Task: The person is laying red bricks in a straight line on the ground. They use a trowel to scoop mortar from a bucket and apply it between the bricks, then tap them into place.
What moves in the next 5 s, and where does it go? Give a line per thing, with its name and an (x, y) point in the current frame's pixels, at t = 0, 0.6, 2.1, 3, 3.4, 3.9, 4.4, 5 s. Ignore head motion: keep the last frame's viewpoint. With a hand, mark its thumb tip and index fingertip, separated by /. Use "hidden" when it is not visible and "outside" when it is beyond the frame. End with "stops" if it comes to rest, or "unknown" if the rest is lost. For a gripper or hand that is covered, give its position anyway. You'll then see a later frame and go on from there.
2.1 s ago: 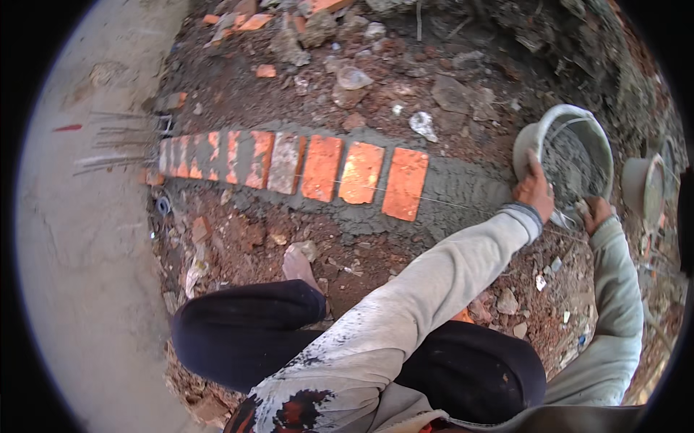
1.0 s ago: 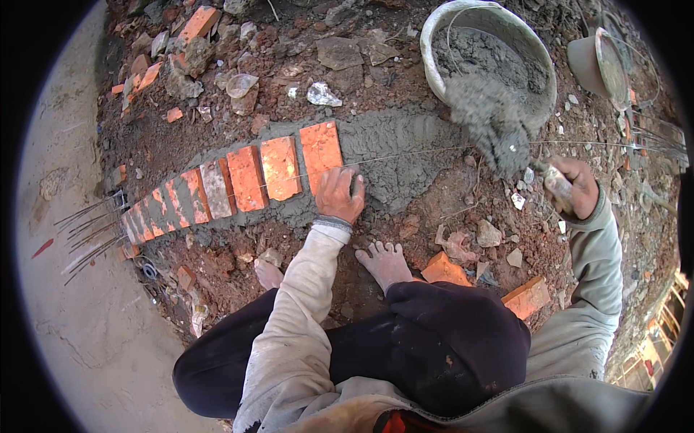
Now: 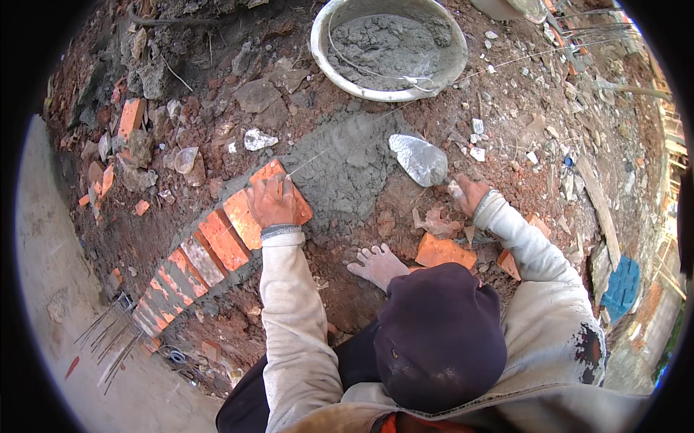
wooden-handled trowel: (426, 166) (377, 196) (350, 206) (393, 157) (421, 185) (435, 44) (435, 72) (435, 72)
red brick: (445, 253) (445, 253) (445, 253) (445, 253) (445, 253) (445, 253) (438, 256) (303, 144)
left hand: (286, 181)/(281, 178) (284, 180)/(277, 178) (285, 192)/(280, 189) (260, 193)/(256, 195) (265, 187)/(262, 188) (291, 176)/(284, 175) (311, 185)/(305, 185) (319, 211)/(310, 206)
right hand: (453, 191)/(458, 183) (408, 222)/(415, 216) (383, 233)/(392, 219) (413, 191)/(423, 186) (436, 210)/(443, 212) (479, 96)/(475, 69) (446, 272)/(441, 242) (302, 155)/(301, 96)

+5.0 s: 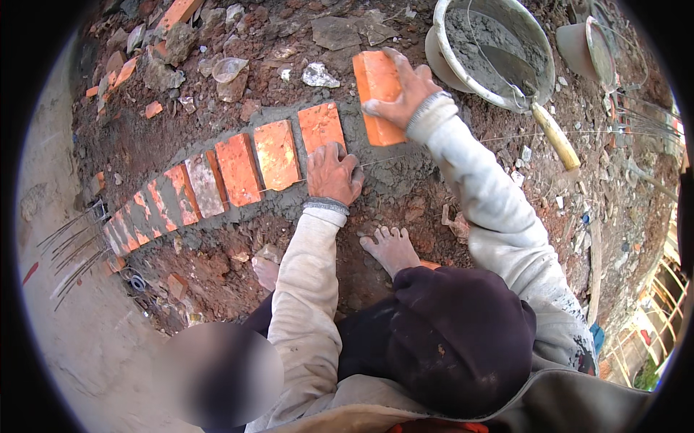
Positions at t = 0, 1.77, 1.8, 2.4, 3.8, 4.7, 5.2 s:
wooden-handled trowel: (520, 92) (520, 92) (520, 92) (551, 84) (382, 123) (319, 96) (337, 93)
red brick: (380, 97) (376, 130) stops
red brick: (548, 270) (548, 270) (548, 270) hidden hidden (524, 275) (423, 118)
left hand: (359, 172)/(352, 163) (360, 177)/(351, 161) (363, 176)/(351, 160) (380, 173)/(369, 161) (370, 173)/(380, 156) (405, 168)/(395, 166) (340, 158)/(337, 155)
right hand: (373, 108)/(395, 51) (439, 126)/(448, 102) (458, 131)/(462, 113) (549, 165)/(565, 150) (422, 184)/(435, 168) (514, 274)/(548, 276) (420, 135)/(434, 76)

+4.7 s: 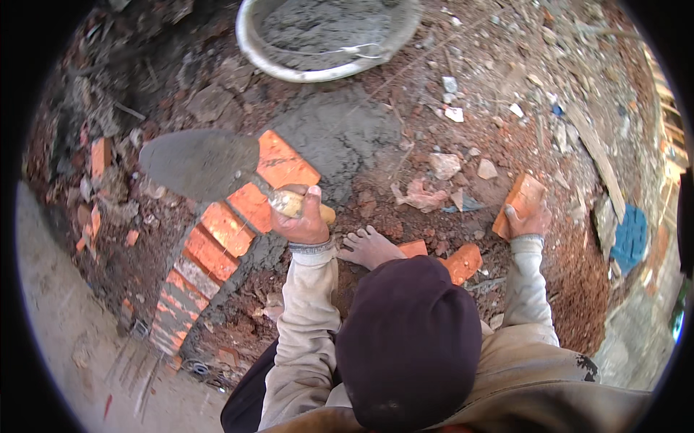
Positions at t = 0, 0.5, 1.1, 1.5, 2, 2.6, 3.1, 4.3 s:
wooden-handled trowel: (220, 171) (239, 152) (248, 145) (235, 149) (229, 145) (414, 78) (396, 127) (407, 131)
red brick: (519, 206) (278, 151) (307, 135) (307, 133) (316, 133) stops
left hand: (311, 189)/(303, 193) (271, 204)/(268, 203) (282, 205)/(278, 196) (277, 207)/(274, 199) (278, 204)/(276, 194) (328, 159)/(294, 124) stops
right hand: (507, 209)/(546, 194) (305, 153)/(279, 96) (311, 146)/(303, 99) (315, 147)/(302, 104) (352, 150)/(349, 110) (376, 157)/(382, 133) (356, 138)/(349, 128) (361, 145)/(355, 125)

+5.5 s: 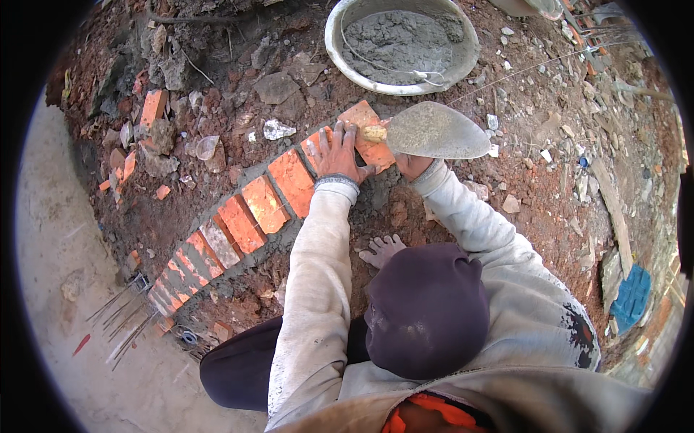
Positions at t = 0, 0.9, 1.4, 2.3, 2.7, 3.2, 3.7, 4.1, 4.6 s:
white mortar bucket: (402, 43) (402, 43) (402, 43) (402, 37) (404, 50) (336, 327) (326, 333) (301, 360) (341, 288)
wooden-handled trowel: (427, 132) (445, 144) (441, 160) (162, 182) (129, 361) outside outside (295, 374) (426, 174)
red brick: hidden (459, 292) (464, 283) (476, 169) stops
left hand: (372, 171)/(351, 126) (411, 212)/(409, 199) (411, 206)/(408, 191) (255, 180)/(250, 178) (189, 391)/(189, 389) outside outside (405, 353)/(386, 337) (323, 322)/(297, 335)
right hand: (389, 143)/(385, 126) (464, 319)/(456, 291) (470, 303)/(474, 266) (382, 55)/(397, 50) (429, 45)/(438, 71) (355, 346)/(392, 350) (330, 371)/(359, 358) (355, 403)/(361, 371) (479, 188)/(464, 169)

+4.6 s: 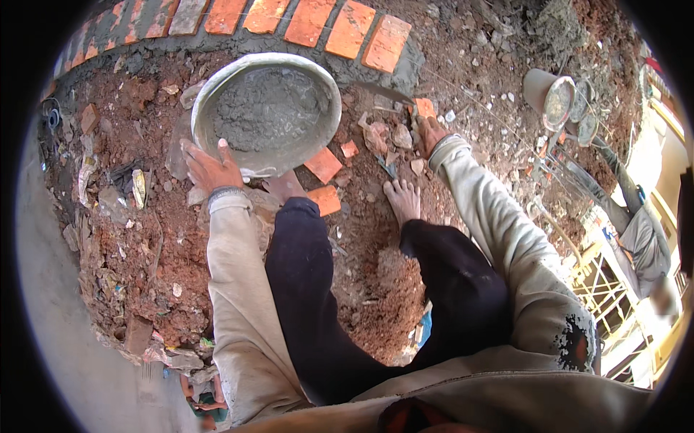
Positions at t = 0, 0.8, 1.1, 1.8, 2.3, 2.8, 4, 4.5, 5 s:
white mortar bucket: (266, 115) (244, 125) (245, 131) (252, 133) (251, 135) (248, 136) (250, 126) (253, 126) (260, 116)
wooden-handled trowel: (393, 97) (386, 82) (359, 103) (339, 89) (322, 80) (342, 82) (365, 23) (347, 3) (372, 12)
left hand: (220, 138)/(183, 137) (199, 175)/(203, 173) (205, 180)/(204, 181) (218, 185)/(213, 187) (221, 187)/(216, 189) (219, 189)/(216, 189) (217, 180)/(212, 177) (219, 177)/(214, 174) (209, 158)/(203, 155)
right hand: (418, 136)/(418, 118) (410, 117)/(411, 101) (392, 116)/(393, 105) unknown

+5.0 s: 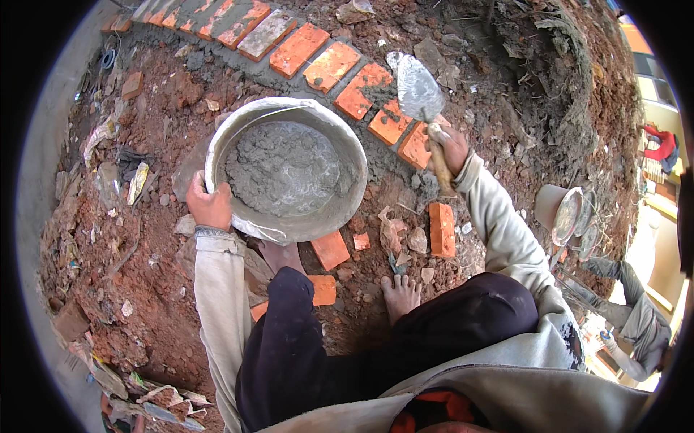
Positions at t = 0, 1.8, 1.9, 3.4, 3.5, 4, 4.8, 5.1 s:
white mortar bucket: (285, 169) (291, 162) (284, 164) (258, 191) (259, 190) (264, 201) (249, 183) (246, 183)
wooden-handled trowel: (422, 100) (332, 141) (323, 125) (200, 44) (201, 43) (268, 70) (337, 112) (346, 124)
left hand: (218, 188)/(214, 182) (240, 167)/(238, 161) (231, 174)/(230, 168) (218, 239)/(212, 227) (217, 239)/(211, 226) (213, 244)/(206, 226) (206, 240)/(202, 225) (207, 240)/(200, 225)
right hand: (431, 132)/(424, 134) (388, 164)/(391, 145) (381, 157)/(386, 138) (214, 78)/(217, 75) (214, 79)/(216, 75) (289, 110)/(293, 103) (351, 160)/(361, 151) (358, 169)/(366, 157)

